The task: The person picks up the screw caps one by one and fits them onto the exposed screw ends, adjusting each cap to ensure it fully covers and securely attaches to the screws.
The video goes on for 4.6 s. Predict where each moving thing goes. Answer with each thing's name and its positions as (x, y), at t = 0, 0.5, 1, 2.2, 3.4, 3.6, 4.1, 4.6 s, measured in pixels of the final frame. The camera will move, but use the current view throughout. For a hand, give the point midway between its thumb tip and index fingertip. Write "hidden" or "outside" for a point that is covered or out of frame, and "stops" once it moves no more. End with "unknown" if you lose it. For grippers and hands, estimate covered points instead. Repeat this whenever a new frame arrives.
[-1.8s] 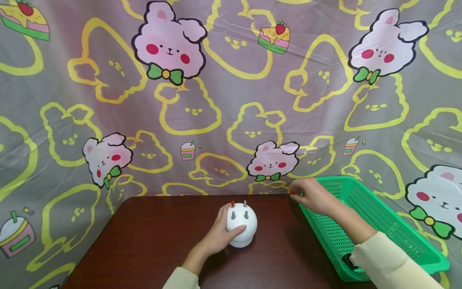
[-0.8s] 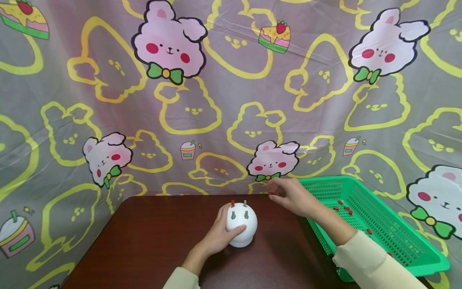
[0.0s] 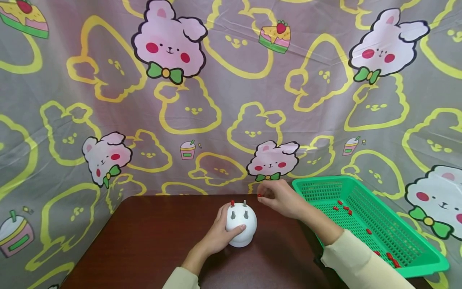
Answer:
small red screw cap: (259, 195) (250, 196) (241, 200) (234, 207) (233, 211) stops
right hand: (257, 199) (247, 200) (240, 204) (232, 211) (232, 215) (231, 215) (231, 210) (235, 209)

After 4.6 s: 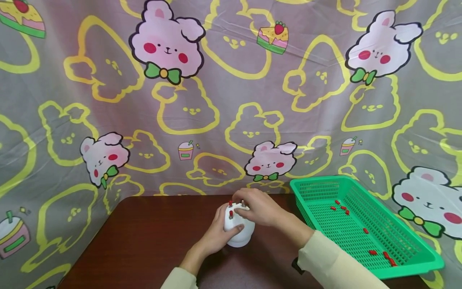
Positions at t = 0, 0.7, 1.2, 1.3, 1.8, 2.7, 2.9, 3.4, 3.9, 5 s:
right hand: (233, 209) (245, 203) (261, 191) (265, 189) (279, 186) (304, 183) (308, 183) (315, 184) (323, 192) unknown

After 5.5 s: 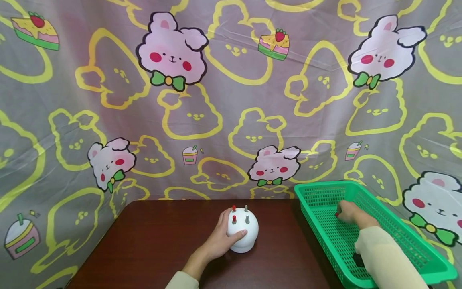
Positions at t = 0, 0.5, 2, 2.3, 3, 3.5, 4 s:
small red screw cap: (337, 215) hidden (327, 200) (324, 200) (321, 197) (319, 194) (313, 191)

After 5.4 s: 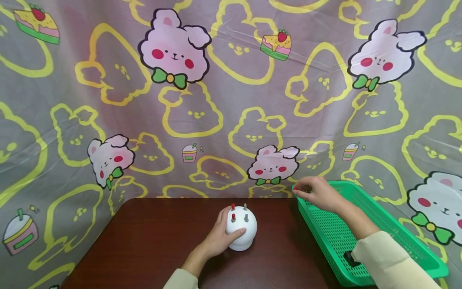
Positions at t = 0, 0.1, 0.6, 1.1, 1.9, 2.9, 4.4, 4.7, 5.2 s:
small red screw cap: (295, 191) (293, 191) (283, 192) (273, 194) (257, 196) (246, 201) (245, 206) stops
right hand: (293, 194) (292, 194) (282, 196) (271, 198) (255, 198) (245, 205) (249, 207) (253, 202) (268, 190)

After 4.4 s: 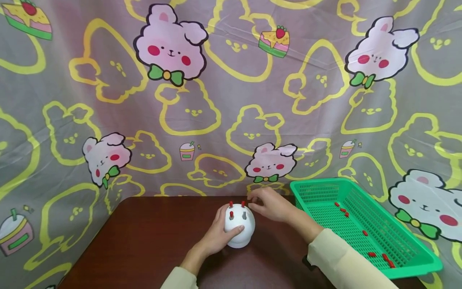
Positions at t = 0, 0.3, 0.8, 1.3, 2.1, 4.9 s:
right hand: (248, 205) (251, 199) (266, 188) (286, 182) (317, 186) unknown

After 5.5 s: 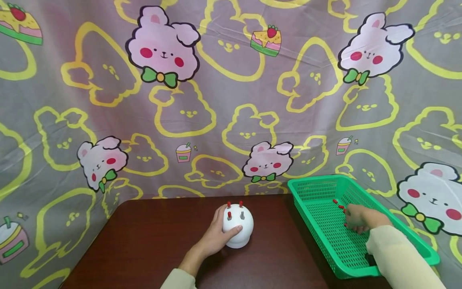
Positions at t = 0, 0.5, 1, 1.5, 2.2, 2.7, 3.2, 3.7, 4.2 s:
small red screw cap: (335, 201) (335, 201) (335, 201) (330, 201) (323, 200) (317, 196) (306, 190) (293, 191) (281, 190)
right hand: (350, 226) (350, 227) (345, 223) (340, 221) (324, 207) (317, 197) (305, 192) (292, 193) (281, 194)

